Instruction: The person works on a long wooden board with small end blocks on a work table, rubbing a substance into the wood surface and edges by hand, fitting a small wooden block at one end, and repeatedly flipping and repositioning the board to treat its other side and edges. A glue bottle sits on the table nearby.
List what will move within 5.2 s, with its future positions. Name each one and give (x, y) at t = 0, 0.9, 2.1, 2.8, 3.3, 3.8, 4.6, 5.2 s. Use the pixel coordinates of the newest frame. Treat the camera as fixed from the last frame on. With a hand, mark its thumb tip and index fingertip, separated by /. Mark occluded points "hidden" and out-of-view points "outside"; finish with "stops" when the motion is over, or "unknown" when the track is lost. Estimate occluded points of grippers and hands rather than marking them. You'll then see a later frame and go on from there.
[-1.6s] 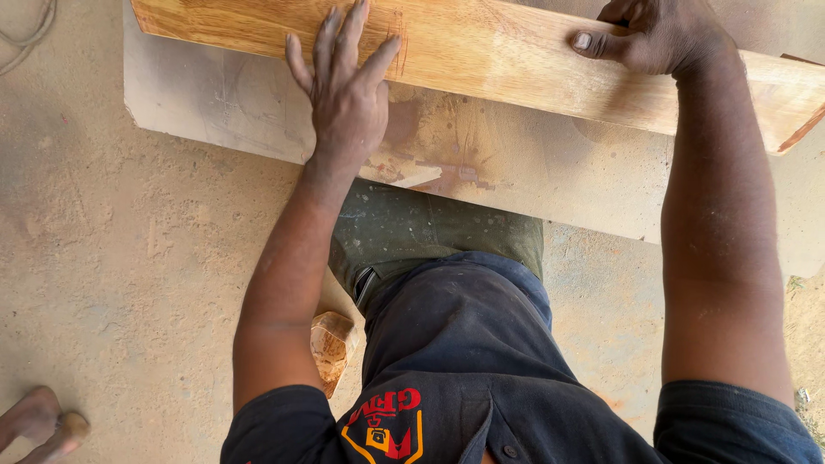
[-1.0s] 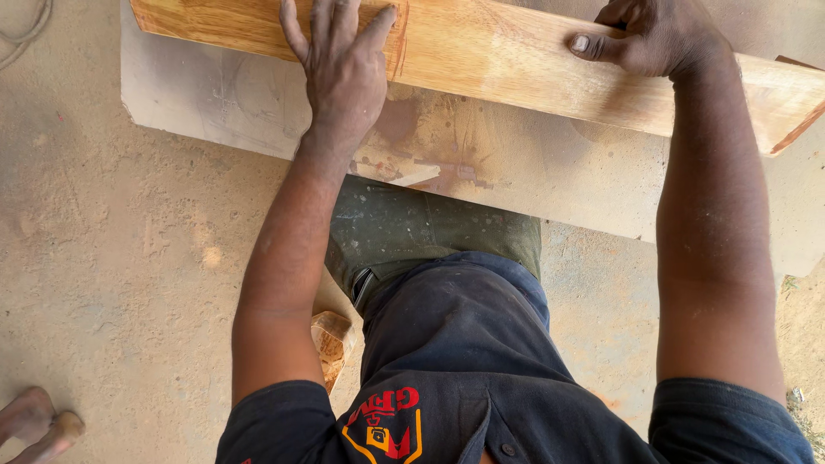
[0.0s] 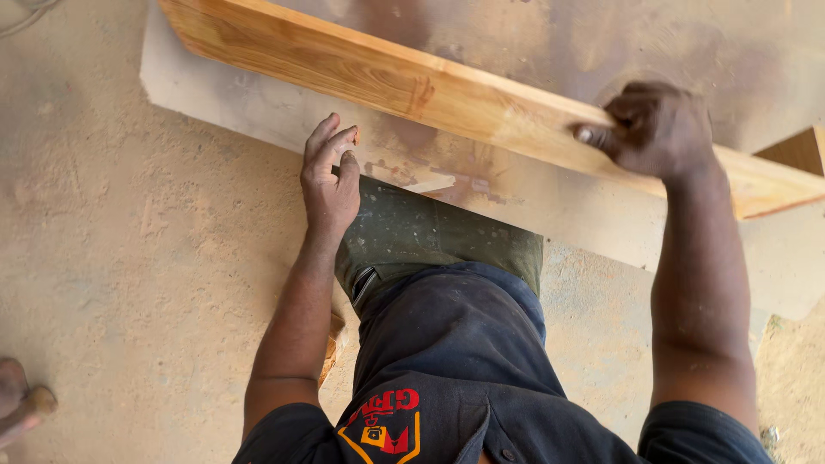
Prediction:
long wooden board with end blocks: (480, 106) (463, 124) (468, 127) (468, 132) (464, 135) (461, 157) (442, 162) (403, 149)
right hand: (576, 136)/(614, 132) (564, 172)/(594, 163) (564, 172)/(591, 165) (561, 173)/(589, 167) (556, 176)/(583, 169) (523, 193)/(554, 177) (475, 188)/(483, 164) (445, 187)/(466, 164)

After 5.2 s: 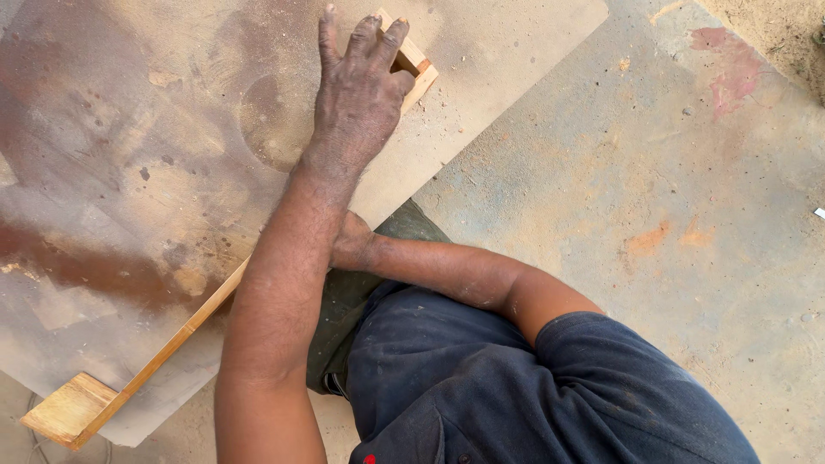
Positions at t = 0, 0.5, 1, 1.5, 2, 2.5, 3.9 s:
long wooden board with end blocks: (239, 277) (243, 273) (293, 211) (279, 239) (268, 254) (274, 242) (291, 213)
left hand: (393, 81)/(407, 77) (369, 91)/(378, 100) (276, 209)/(281, 186) (345, 165)/(361, 154) (334, 170)/(345, 163) (358, 146)/(368, 146) (224, 271)/(234, 266)
right hand: (296, 253)/(295, 218) (304, 248)/(303, 226) (316, 235)/(295, 219) (314, 241)/(305, 221) (317, 250)/(308, 231) (298, 252)/(276, 224) (364, 142)/(351, 111)

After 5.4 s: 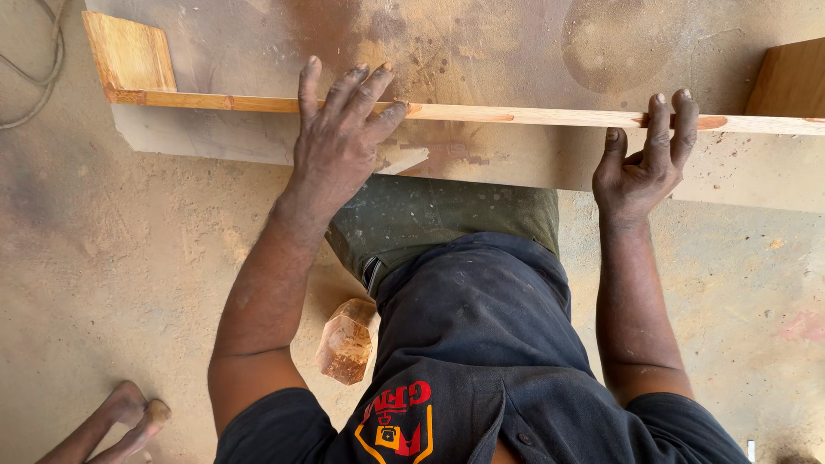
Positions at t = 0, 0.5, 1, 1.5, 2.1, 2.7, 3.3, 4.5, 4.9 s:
long wooden board with end blocks: (470, 113) (469, 114) (469, 113) (463, 99) (467, 98) (463, 99) (464, 61) (453, 8) (452, 11)
left hand: (364, 117)/(388, 114) (353, 131)/(365, 114) (350, 132)/(365, 117) (242, 132)/(242, 98) (320, 132)/(299, 92) (349, 130)/(314, 89) (354, 156)/(338, 129) (426, 143)/(413, 104) (478, 105)/(456, 52)
right hand: (617, 126)/(653, 99) (626, 126)/(659, 98) (628, 124)/(664, 97) (639, 114)/(678, 85) (646, 114)/(682, 82) (647, 114)/(684, 84) (716, 58)/(742, 46) (670, 14)/outside (624, 140)/(690, 0)

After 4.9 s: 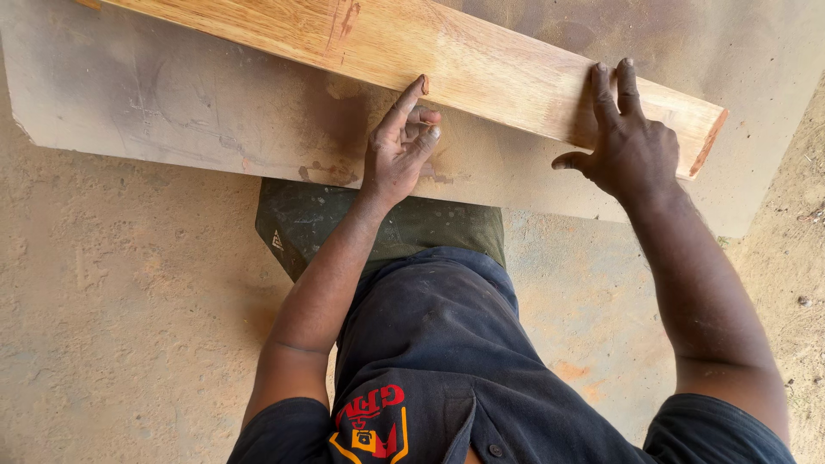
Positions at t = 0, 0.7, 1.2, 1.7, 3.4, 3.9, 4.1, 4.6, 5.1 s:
long wooden board with end blocks: (412, 46) (412, 53) (414, 50) outside outside outside outside outside (401, 45)
left hand: (439, 131)/(421, 83) (445, 140)/(423, 86) (498, 173)/(490, 120) (427, 124)/(413, 82) unknown
right hand: (553, 170)/(600, 66) (579, 154)/(593, 69) (582, 151)/(597, 63) (606, 113)/(609, 19) (631, 66)/outside (632, 67)/outside (630, 68)/outside (615, 81)/(622, 14) (536, 159)/(582, 113)

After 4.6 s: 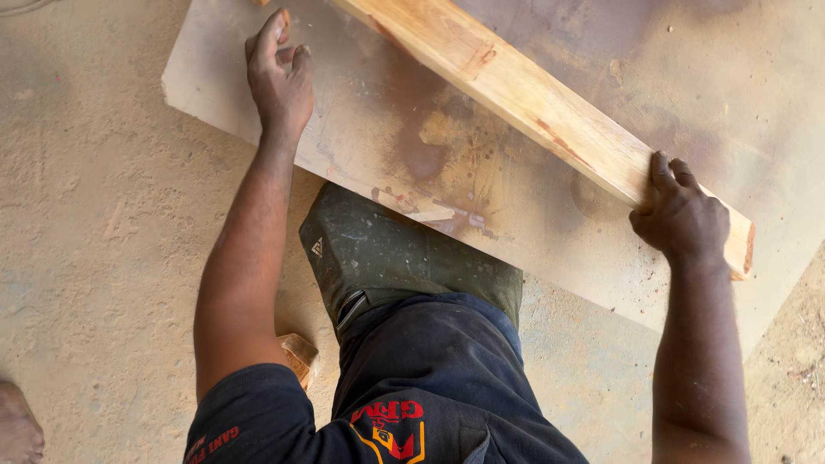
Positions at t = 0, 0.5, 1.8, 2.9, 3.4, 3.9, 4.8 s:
long wooden board with end blocks: (503, 80) (474, 123) (437, 230) (445, 237) (467, 254) (476, 265) (453, 253)
left hand: (302, 50)/(282, 8) (322, 145)/(295, 122) (340, 179)/(315, 144) (301, 188)/(252, 158) unknown
right hand: (646, 203)/(661, 152) (565, 247)/(614, 220) (535, 292)/(515, 280) (552, 293)/(530, 273) (549, 338)/(579, 261) (537, 347)/(576, 270) (520, 339)/(548, 267)

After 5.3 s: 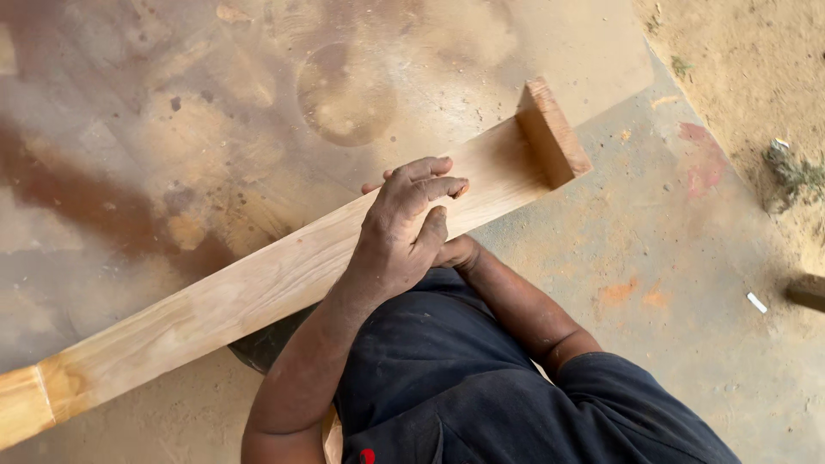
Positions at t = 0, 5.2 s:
left hand: (440, 211)/(459, 186) (53, 405)/(65, 384)

